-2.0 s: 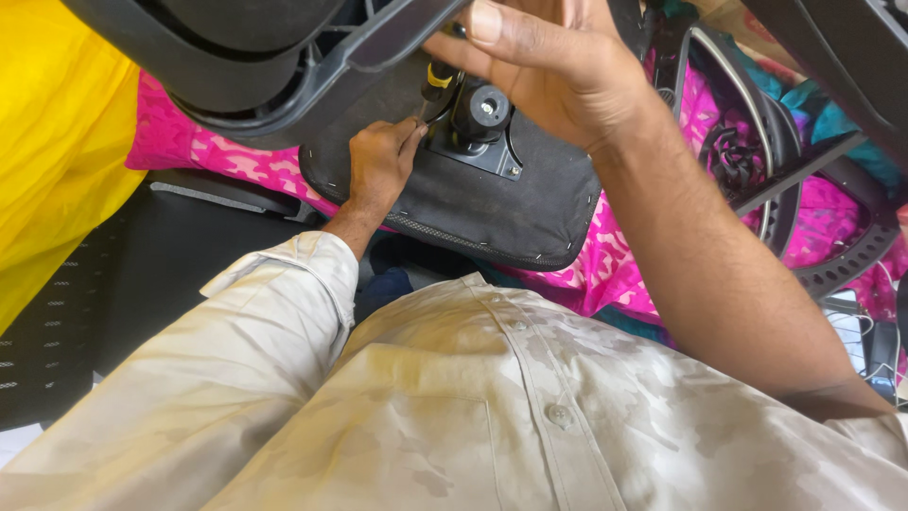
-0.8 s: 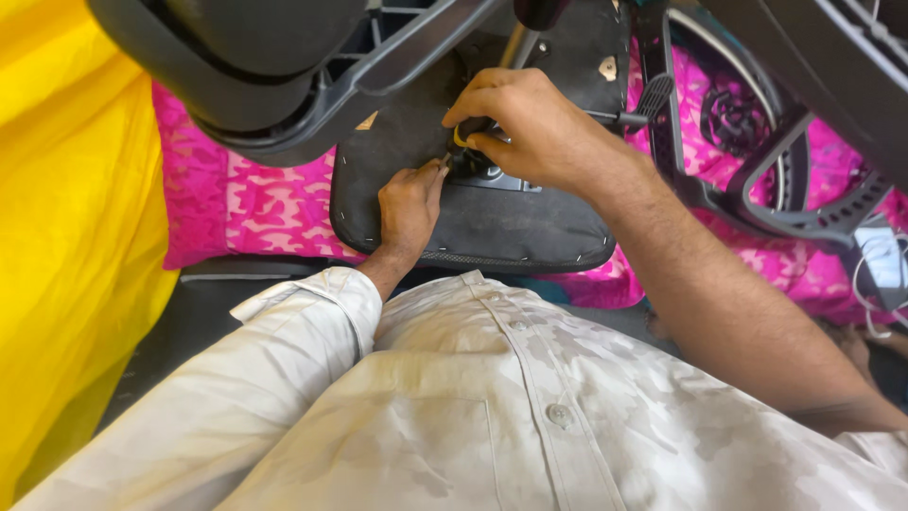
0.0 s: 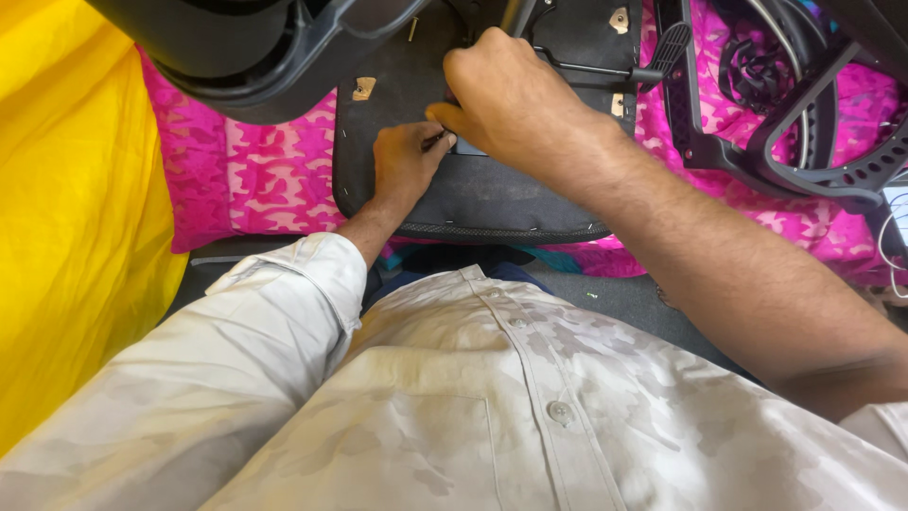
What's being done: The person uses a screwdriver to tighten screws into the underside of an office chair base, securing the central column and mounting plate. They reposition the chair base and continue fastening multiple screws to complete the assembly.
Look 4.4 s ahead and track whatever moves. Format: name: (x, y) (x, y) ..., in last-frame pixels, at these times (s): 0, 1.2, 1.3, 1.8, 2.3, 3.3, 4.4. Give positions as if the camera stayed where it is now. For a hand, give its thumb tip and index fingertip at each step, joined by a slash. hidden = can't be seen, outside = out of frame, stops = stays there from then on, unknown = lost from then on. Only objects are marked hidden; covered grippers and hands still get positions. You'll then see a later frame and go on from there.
black and yellow screwdriver: (451, 125) (462, 114) (463, 108) (461, 99) (464, 101) (466, 107) (465, 113)
left hand: (452, 136)/(445, 134) (457, 143)/(453, 135) (456, 138)/(453, 124) (457, 126)/(450, 112) (455, 131)/(451, 117) (469, 132)/(465, 124) (466, 134)/(462, 123)
right hand: (441, 111)/(468, 91) (454, 116)/(470, 95) (449, 87)/(488, 89) (450, 83)/(476, 49) (443, 95)/(461, 46) (460, 112)/(463, 81) (447, 101)/(489, 77)

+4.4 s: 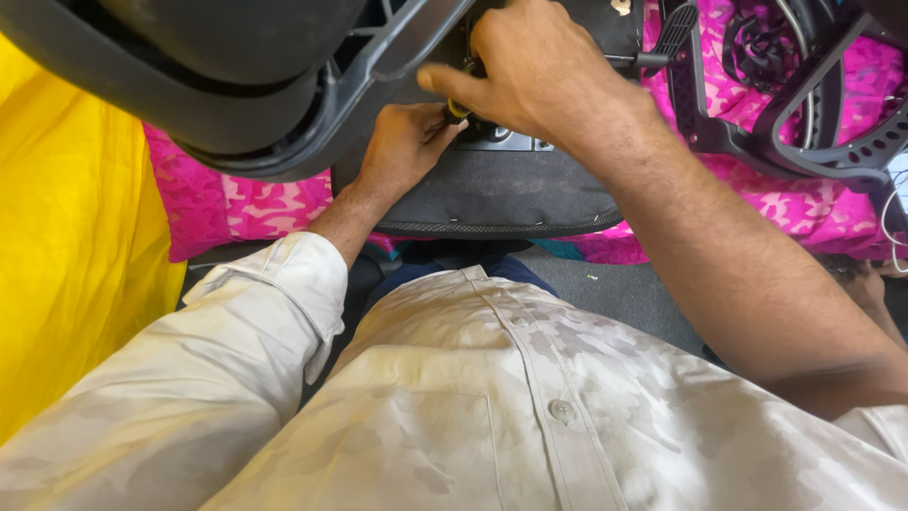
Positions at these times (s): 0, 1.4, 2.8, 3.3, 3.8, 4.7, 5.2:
black and yellow screwdriver: (460, 105) (462, 90) (430, 106) (438, 97) (456, 88) (449, 97) (448, 94)
left hand: (462, 127)/(458, 115) (456, 110)/(450, 72) (452, 120)/(441, 92) (440, 130)/(430, 116) (443, 124)/(435, 110) (446, 124)/(437, 115) (450, 133)/(441, 127)

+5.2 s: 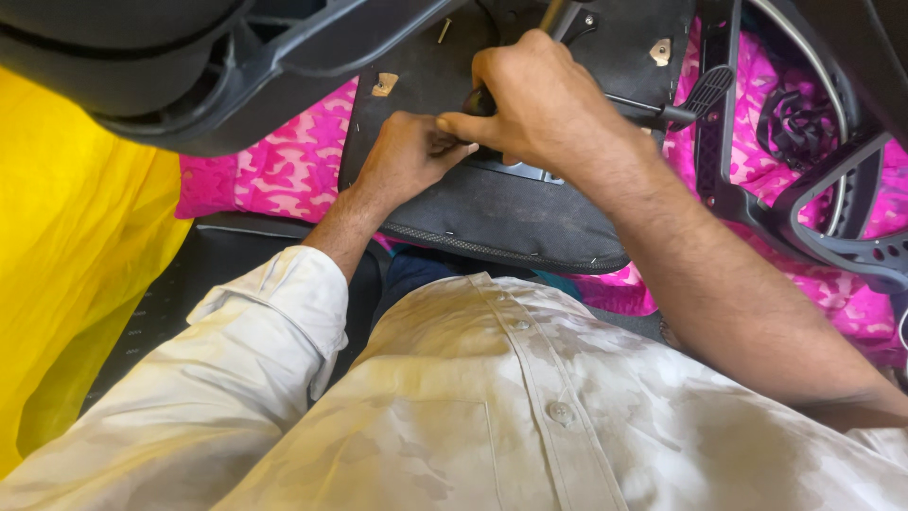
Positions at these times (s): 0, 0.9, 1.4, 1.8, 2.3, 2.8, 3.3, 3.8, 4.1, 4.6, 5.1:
black and yellow screwdriver: (475, 111) (479, 109) (473, 131) (478, 136) (473, 139) (479, 124) (454, 132) (468, 90) (480, 98) (474, 97) (473, 91)
black wheeled chair base with column: (298, 60) (298, 60) (329, 62) (258, 33) (805, 49) stops
left hand: (471, 148)/(462, 140) (473, 152)/(460, 153) (472, 154)/(465, 151) (475, 160)/(471, 157) (476, 158)/(468, 156) (478, 163)/(467, 133) (470, 153)/(466, 132) (474, 124)/(466, 94) (484, 121)/(478, 98) (477, 133)/(475, 108) (477, 121)/(456, 60)
right hand: (451, 125)/(497, 94) (456, 120)/(492, 106) (527, 11)/(475, 3) outside/(459, 0) (481, 156)/(454, 127) (444, 115)/(488, 109) (437, 151)/(478, 112) (464, 114)/(481, 60) (484, 115)/(486, 52) (465, 125)/(477, 92) (470, 118)/(482, 89)

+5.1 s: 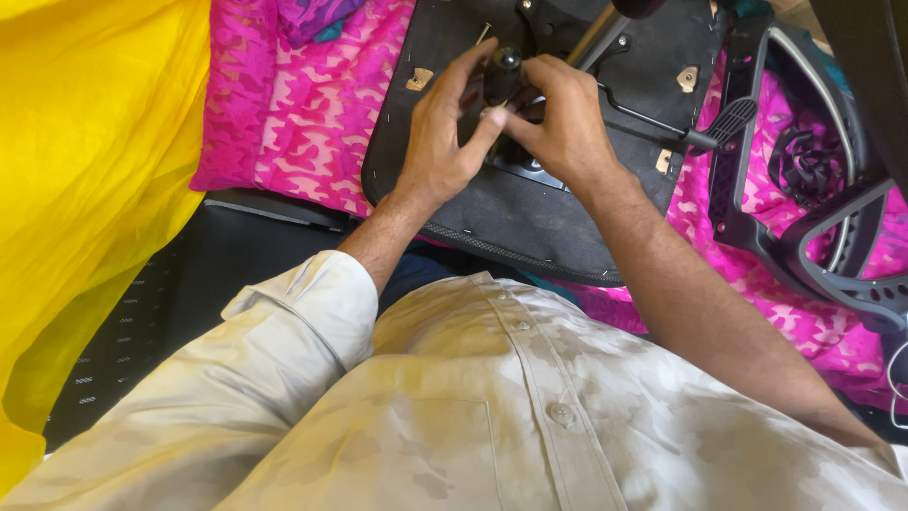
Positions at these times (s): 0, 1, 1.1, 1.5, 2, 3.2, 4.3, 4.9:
black and yellow screwdriver: (499, 85) (499, 91) (505, 86) (503, 98) (504, 114) (520, 119) (502, 111) (502, 103)
left hand: (500, 117)/(486, 51) (508, 116)/(496, 63) (506, 116)/(497, 64) (504, 130)/(499, 87) (505, 144)/(505, 113) (525, 151)/(510, 117) (522, 133)/(506, 109) (521, 130)/(509, 95)
right hand: (493, 113)/(508, 84) (486, 80)/(517, 51) (504, 98)/(508, 56) (479, 113)/(517, 71) (476, 127)/(512, 96) (513, 84)/(542, 112) (493, 99)/(536, 107) (492, 114)/(504, 71)

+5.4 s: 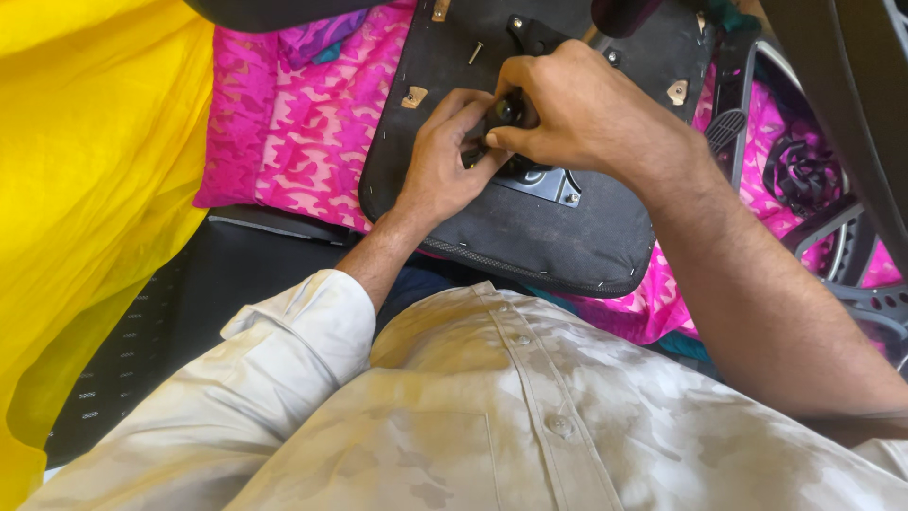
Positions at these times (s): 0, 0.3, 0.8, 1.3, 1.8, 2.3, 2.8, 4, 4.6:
black and yellow screwdriver: (501, 121) (498, 121) (508, 128) (498, 126) (501, 124) (497, 132) (498, 132) (499, 141) (507, 132)
left hand: (513, 148)/(503, 106) (513, 144)/(498, 110) (516, 150)/(503, 116) (510, 145)/(500, 120) (443, 152)/(473, 116) (456, 170)/(467, 146) (467, 175)/(466, 149) stops
right hand: (491, 139)/(516, 101) (480, 128)/(532, 109) (492, 121)/(535, 103) (479, 110)/(540, 104) (492, 72)/(529, 88) (484, 111)/(515, 100) (480, 117)/(517, 101) (490, 118)/(514, 116) (497, 119)/(514, 102)

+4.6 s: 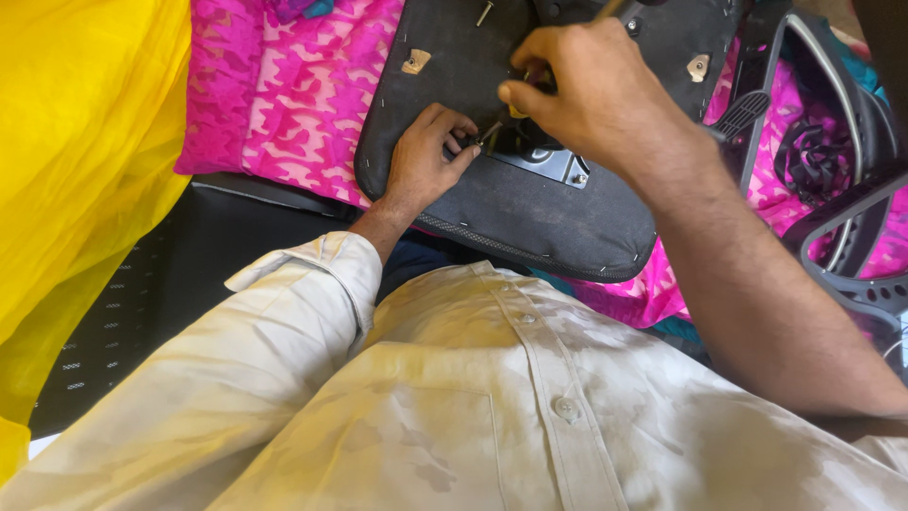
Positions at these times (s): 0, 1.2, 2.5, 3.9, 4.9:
black and yellow screwdriver: (518, 108) (584, 100) (695, 153) (645, 151) (622, 150)
black wheeled chair base with column: (887, 50) (887, 50) outside outside outside
left hand: (475, 152)/(470, 131) (465, 141)/(466, 122) (664, 71)/(711, 36) (565, 169)/(582, 146) (586, 169)/(588, 152)
right hand: (509, 93)/(527, 77) (595, 87)/(608, 70) (719, 163)/(729, 123) (656, 157)/(671, 122) (641, 107)/(670, 158)

